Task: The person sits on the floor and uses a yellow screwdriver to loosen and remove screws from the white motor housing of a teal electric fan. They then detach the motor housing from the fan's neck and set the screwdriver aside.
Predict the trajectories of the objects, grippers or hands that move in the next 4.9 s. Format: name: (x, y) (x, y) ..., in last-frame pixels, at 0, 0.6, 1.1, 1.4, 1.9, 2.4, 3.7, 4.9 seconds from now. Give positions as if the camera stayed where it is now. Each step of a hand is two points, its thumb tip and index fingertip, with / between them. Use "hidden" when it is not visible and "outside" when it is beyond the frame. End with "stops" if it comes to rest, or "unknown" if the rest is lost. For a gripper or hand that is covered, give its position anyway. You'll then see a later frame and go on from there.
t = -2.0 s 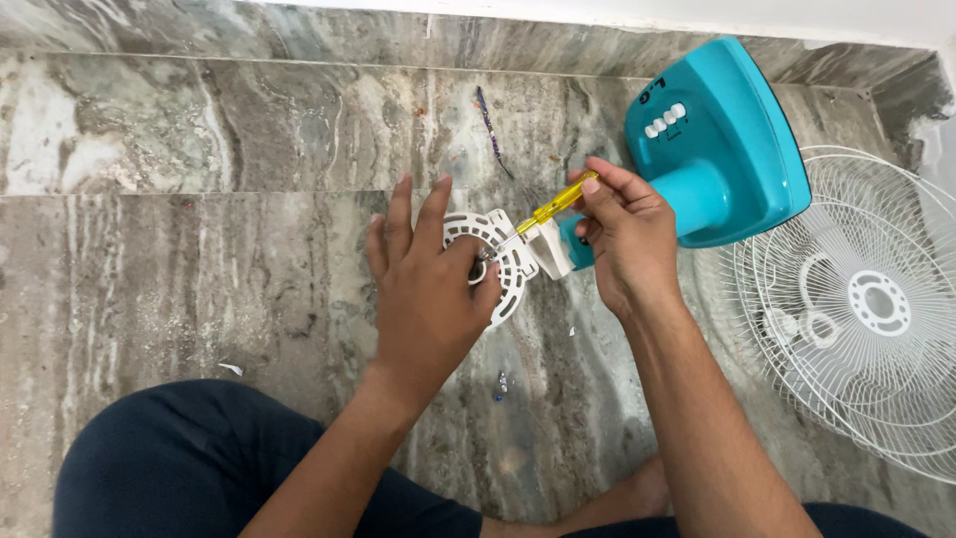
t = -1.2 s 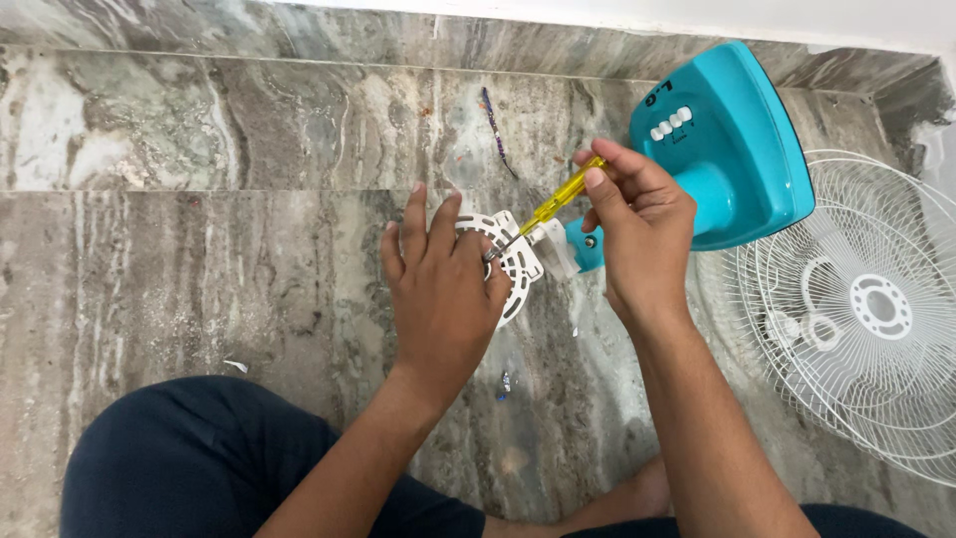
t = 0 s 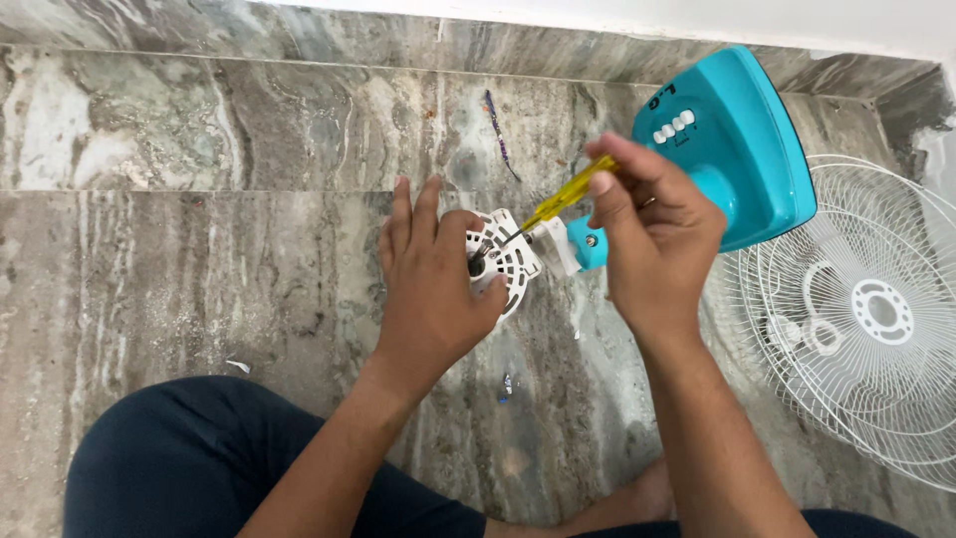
yellow screwdriver: (554, 203) (533, 213) (514, 232) (514, 232) (517, 225) stops
right hand: (600, 179)/(604, 147) (555, 201)/(559, 167) (529, 229)/(537, 197) (541, 232)/(535, 208) (536, 231)/(545, 202) (542, 222)/(551, 200) (543, 221)/(552, 190) (549, 215)/(561, 194)

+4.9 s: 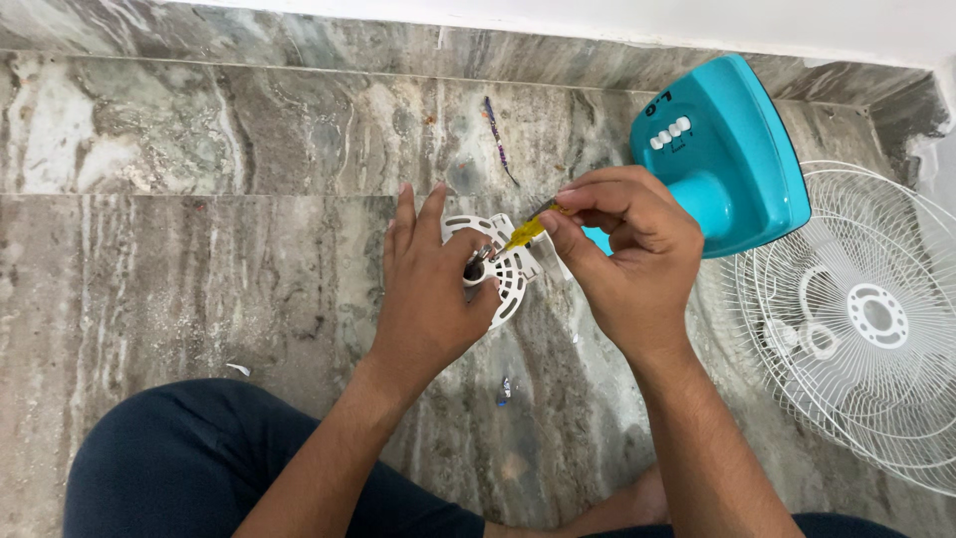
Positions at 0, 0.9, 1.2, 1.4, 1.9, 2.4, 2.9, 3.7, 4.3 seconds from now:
yellow screwdriver: (523, 233) (525, 229) (525, 230) (529, 228) (553, 225) (558, 236) (562, 246) (558, 262) (550, 297)
left hand: (490, 281)/(485, 244) (489, 280)/(482, 247) (489, 280)/(481, 249) (489, 281)/(480, 252) (488, 281)/(481, 250) (485, 283)/(474, 262) (486, 283)/(474, 256) stops
right hand: (551, 220)/(563, 200) (546, 229)/(553, 198) (550, 225)/(552, 196) (551, 221)/(559, 194) (584, 196)/(603, 179) (592, 211)/(618, 206) (608, 227)/(635, 230) (595, 254)/(606, 252) (574, 307)/(572, 322)

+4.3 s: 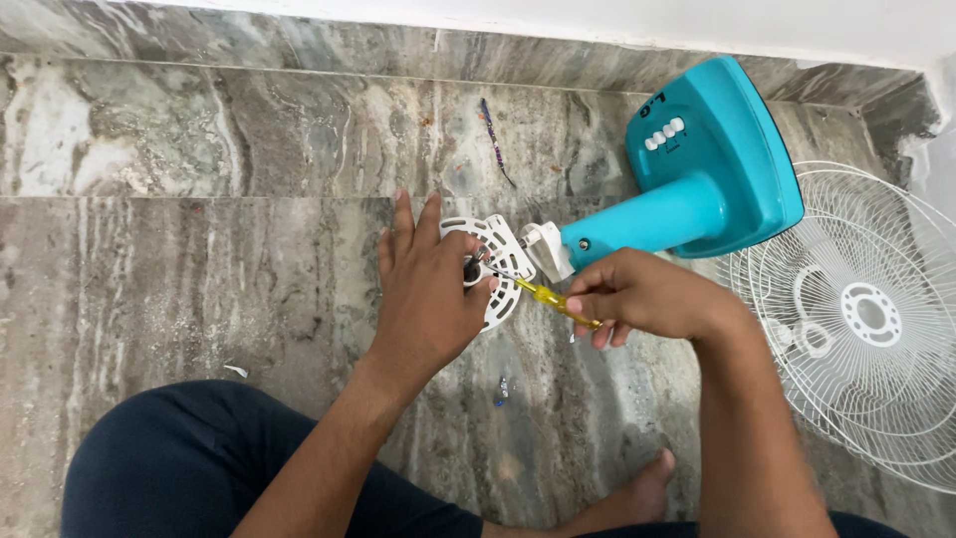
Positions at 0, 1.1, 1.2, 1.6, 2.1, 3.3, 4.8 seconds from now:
yellow screwdriver: (547, 296) (547, 280) (548, 281) (550, 278) (550, 280) (559, 220) (502, 243)
right hand: (570, 305)/(569, 320) (574, 296)/(573, 304) (576, 294)/(573, 302) (579, 291)/(575, 302) (580, 293)/(574, 299) (599, 213)/(607, 194) (512, 248)/(507, 226)

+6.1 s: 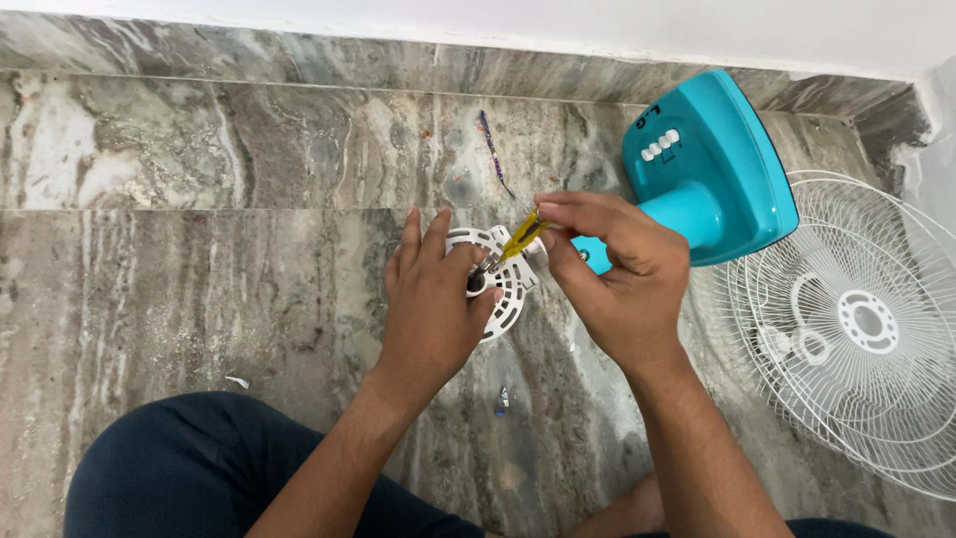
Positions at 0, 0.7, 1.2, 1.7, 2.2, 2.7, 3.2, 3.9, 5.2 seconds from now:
left hand: (496, 296)/(480, 260) (497, 297)/(479, 262) (496, 297)/(479, 264) (496, 299)/(479, 264) (494, 297)/(477, 265) (495, 298)/(476, 264) (493, 296)/(470, 247) (495, 299)/(465, 227) (499, 289)/(468, 274)
right hand: (543, 237)/(548, 212) (539, 245)/(547, 226) (540, 241)/(544, 220) (540, 243)/(544, 218) (534, 250)/(538, 226) (535, 251)/(539, 223) (529, 253)/(537, 227) (546, 243)/(548, 222) (542, 243)/(548, 221)

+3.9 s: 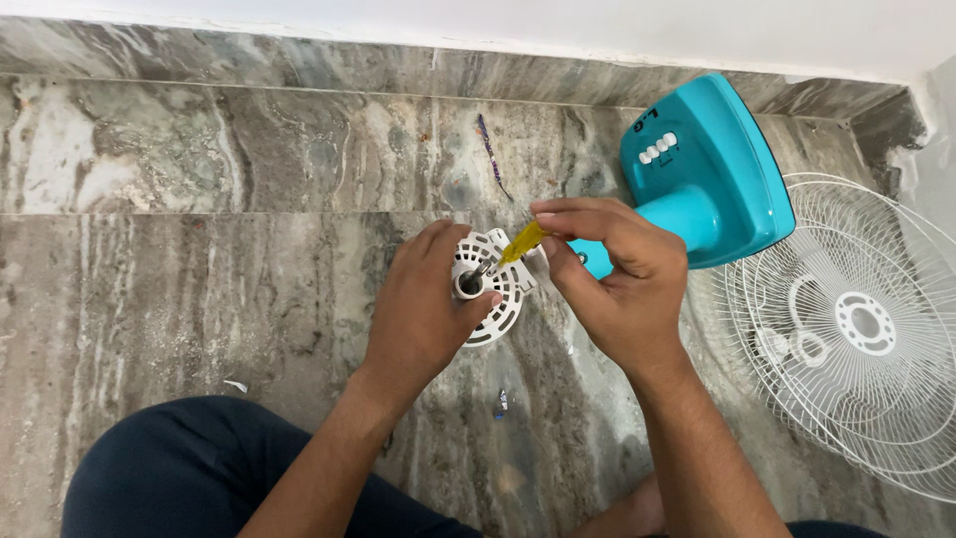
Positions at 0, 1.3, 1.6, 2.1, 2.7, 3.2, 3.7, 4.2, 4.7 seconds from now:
left hand: (494, 301)/(464, 229) (498, 291)/(466, 276) stops
right hand: (544, 244)/(546, 224) (540, 245)/(545, 222) (542, 245)/(550, 226) (541, 245)/(551, 230) (535, 252)/(538, 218) (529, 245)/(544, 220) (522, 254)/(526, 219) (529, 250)/(531, 217) (530, 246)/(532, 207)

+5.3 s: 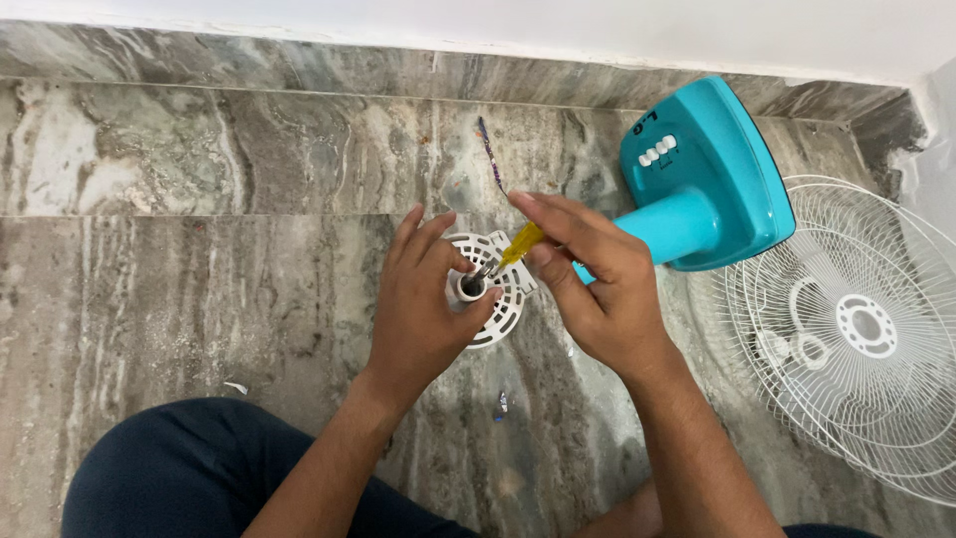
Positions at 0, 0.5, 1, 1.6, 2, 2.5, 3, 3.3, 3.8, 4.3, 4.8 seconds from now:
right hand: (535, 252)/(524, 208) (544, 244)/(537, 209) (537, 256)/(526, 218) (527, 253)/(519, 208) (528, 248)/(543, 211) (524, 255)/(518, 202) (528, 254)/(522, 205) (524, 249)/(532, 209) (518, 255)/(517, 215) (528, 254)/(516, 201) (527, 255)/(512, 204)

